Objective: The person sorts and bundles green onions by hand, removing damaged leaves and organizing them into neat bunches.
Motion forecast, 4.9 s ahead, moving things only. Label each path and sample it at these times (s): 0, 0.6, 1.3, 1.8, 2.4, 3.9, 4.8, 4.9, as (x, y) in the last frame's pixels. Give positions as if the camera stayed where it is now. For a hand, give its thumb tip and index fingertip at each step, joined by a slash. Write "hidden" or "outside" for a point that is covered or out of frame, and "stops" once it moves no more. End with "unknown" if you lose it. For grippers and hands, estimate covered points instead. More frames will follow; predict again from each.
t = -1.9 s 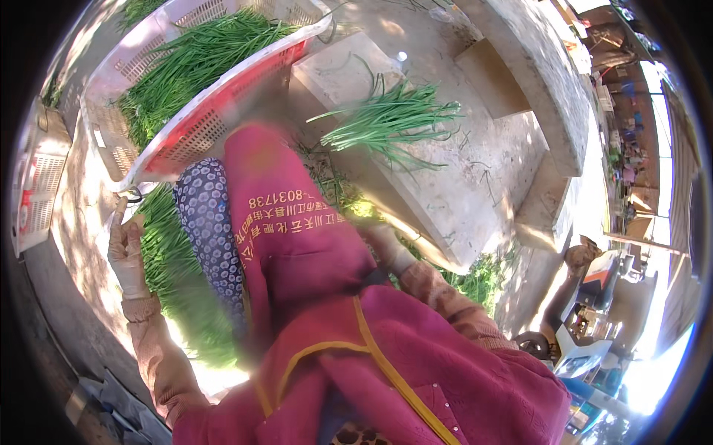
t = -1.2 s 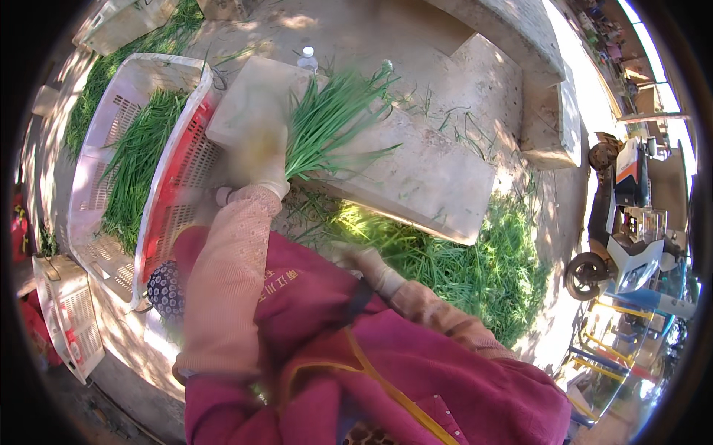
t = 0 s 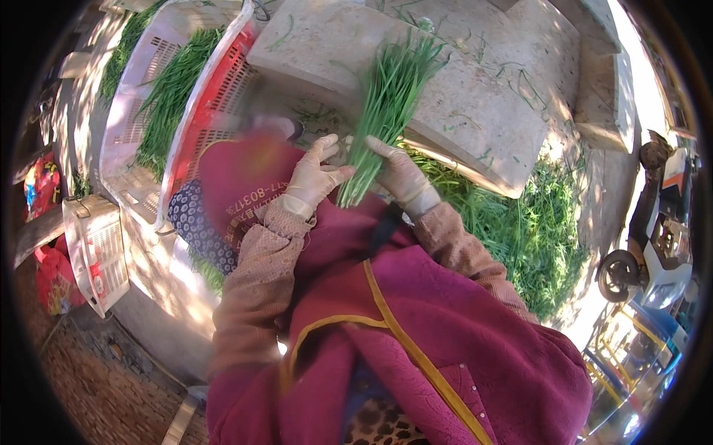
bunch of green onions: (384, 117) (389, 116) (408, 64) (387, 97) (400, 114) (328, 36) (249, 99) (249, 95)
single green onion stalk: hidden (341, 148) (616, 125) hidden hidden hidden hidden hidden
left hand: (350, 167)/(341, 139) (340, 154)/(339, 135) (523, 128)/(538, 81) (377, 171)/(374, 153) (323, 161)/(347, 114) (374, 45)/(356, 34) (206, 102)/(205, 95) (201, 98)/(205, 90)
right hand: (370, 138)/(355, 139) (380, 137)/(362, 134) (395, 143)/(380, 123) (375, 137)/(353, 126) (433, 113)/(378, 102) (395, 32)/(384, 6) (424, 146)/(409, 137) (418, 149)/(416, 122)

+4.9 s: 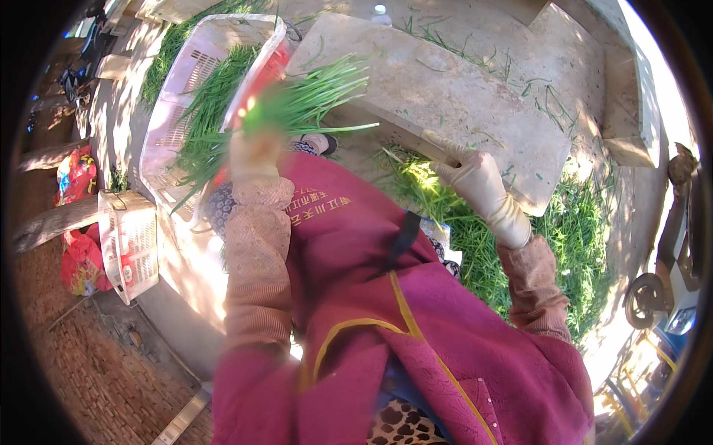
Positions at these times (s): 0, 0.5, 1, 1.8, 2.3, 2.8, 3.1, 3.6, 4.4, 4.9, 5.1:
bunch of green onions: (278, 111) (300, 119) (305, 129) (269, 134) (253, 151) (266, 145) (258, 150) (243, 133) (230, 155) (224, 171) (227, 173)
left hand: (238, 112)/(241, 105) (245, 125)/(259, 105) (253, 126)/(258, 118) (225, 120)/(238, 110) (206, 108)/(215, 113) (230, 87)/(243, 100) (199, 105)/(209, 118) (158, 115)/(176, 114) (158, 139)/(161, 140) (141, 150)/(137, 143) (146, 152)/(142, 141)
right hand: (433, 163)/(432, 138) (350, 128)/(352, 140) (352, 146)/(346, 156) (445, 168)/(443, 121) (404, 188)/(392, 192) (345, 156)/(333, 150) (393, 154)/(372, 162) (336, 187)/(331, 158) (388, 200)/(381, 179) (366, 204)/(357, 188) (331, 225)/(311, 161)

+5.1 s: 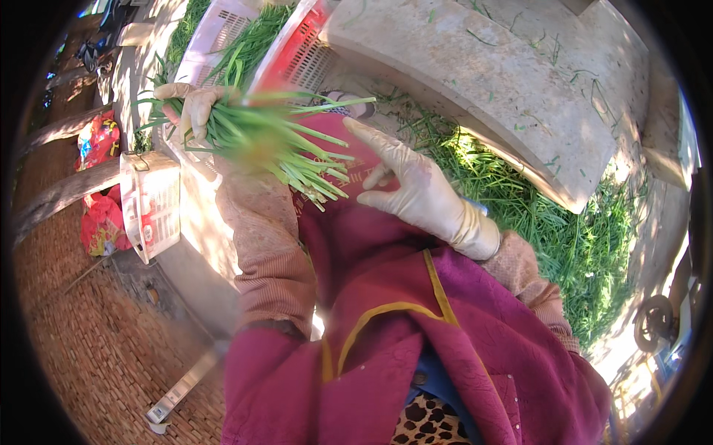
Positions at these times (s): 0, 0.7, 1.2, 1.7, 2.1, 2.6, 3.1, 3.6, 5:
bunch of green onions: (256, 133) (268, 137) (292, 136) (274, 138) (271, 140) (301, 133) (310, 139) (373, 123) (443, 66)
left hand: (165, 111)/(159, 99) (187, 143)/(177, 89) (211, 93)/(222, 65) (187, 119)/(179, 89) (191, 110)/(188, 83) (243, 82)/(264, 48) (266, 82)/(293, 55) (362, 47)/(376, 51) (438, 145)/(428, 105)
right hand: (369, 199)/(353, 126) (442, 136)/(437, 117) (388, 137)/(375, 133) (482, 166)/(482, 160) (397, 199)/(389, 185) (372, 98)/(355, 90) (495, 127)/(501, 102) (370, 148)/(364, 150) (420, 96)/(416, 73)

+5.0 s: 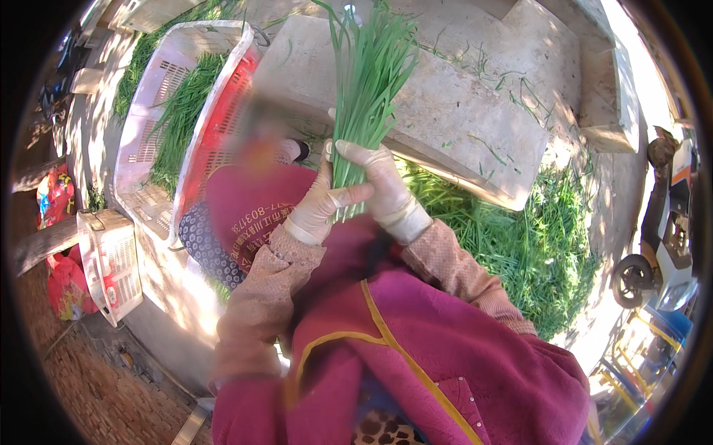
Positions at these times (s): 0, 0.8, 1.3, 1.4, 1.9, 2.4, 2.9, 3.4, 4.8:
bunch of green onions: (362, 106) (390, 110) (354, 137) (337, 149) (373, 136) (333, 156) (313, 204) (314, 201) (317, 188)
left hand: (365, 182)/(354, 145) (344, 202)/(340, 133) (348, 216)/(354, 195) (328, 208)/(334, 191) (300, 210)/(309, 150) (333, 233)/(337, 209) (310, 259)/(328, 233) (307, 242)/(332, 226) (313, 211)/(332, 207)
right hand: (342, 140)/(338, 117) (352, 132)/(342, 115) (346, 191)/(324, 169) (342, 201)/(325, 172) (326, 166)/(312, 154) (320, 202)/(308, 183) (433, 178)/(419, 165) (348, 223)/(341, 206) (348, 218)/(352, 210)

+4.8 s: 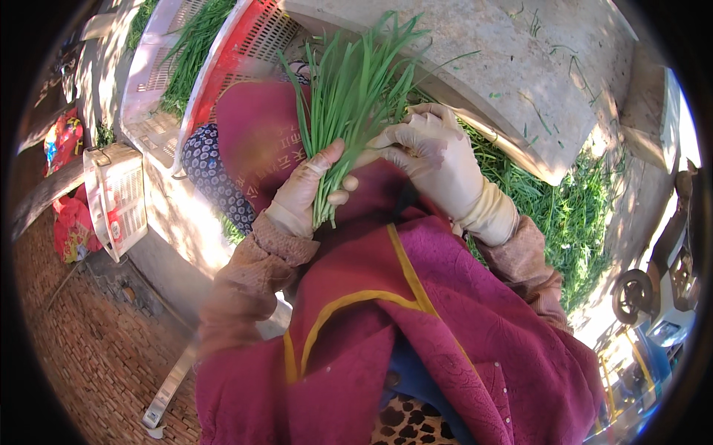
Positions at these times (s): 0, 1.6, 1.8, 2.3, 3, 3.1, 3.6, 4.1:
bunch of green onions: (345, 117) (337, 101) (346, 94) (335, 134) (324, 168) (323, 169) (317, 178) (323, 187)
long green onion leaf: hidden (536, 119) (541, 79) hidden hidden hidden hidden hidden
left hand: (338, 142)/(359, 141) (340, 126)/(359, 121) (345, 129)/(366, 126) (313, 227)/(321, 207) (296, 271)/(301, 240) (294, 274)/(299, 241) (292, 278)/(294, 249) (283, 280)/(289, 255)
right hand: (380, 155)/(385, 146) (551, 120)/(523, 99) (493, 126)/(471, 109) (482, 114)/(467, 99) (435, 91)/(432, 63) (414, 99)/(412, 71) (387, 96)/(380, 95) (472, 100)/(466, 95)

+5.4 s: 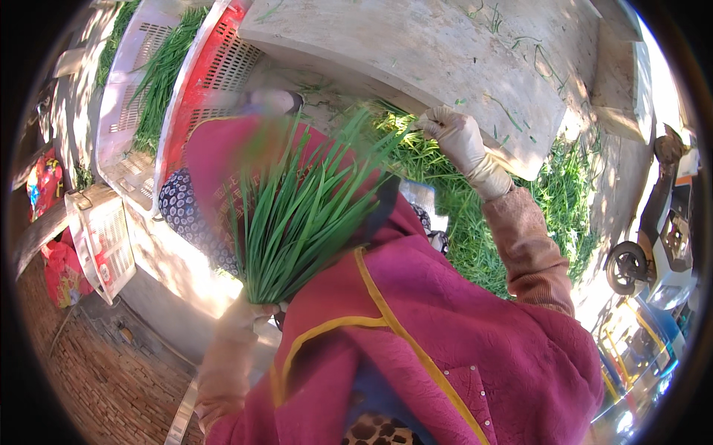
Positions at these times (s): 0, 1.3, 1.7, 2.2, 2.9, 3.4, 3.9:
bunch of green onions: (299, 214) (304, 211) (305, 212) (308, 207) (313, 212) (311, 218) (314, 222)
left hand: (277, 311)/(279, 281) (285, 308)/(289, 273) (287, 309)/(289, 272) (290, 307)/(292, 275) stops
right hand: (417, 129)/(416, 121) (362, 119)/(364, 125) (306, 98)/(307, 82) (301, 74)/(296, 71) (306, 87)/(307, 87) (263, 146)/(258, 137) (256, 169)/(255, 151)

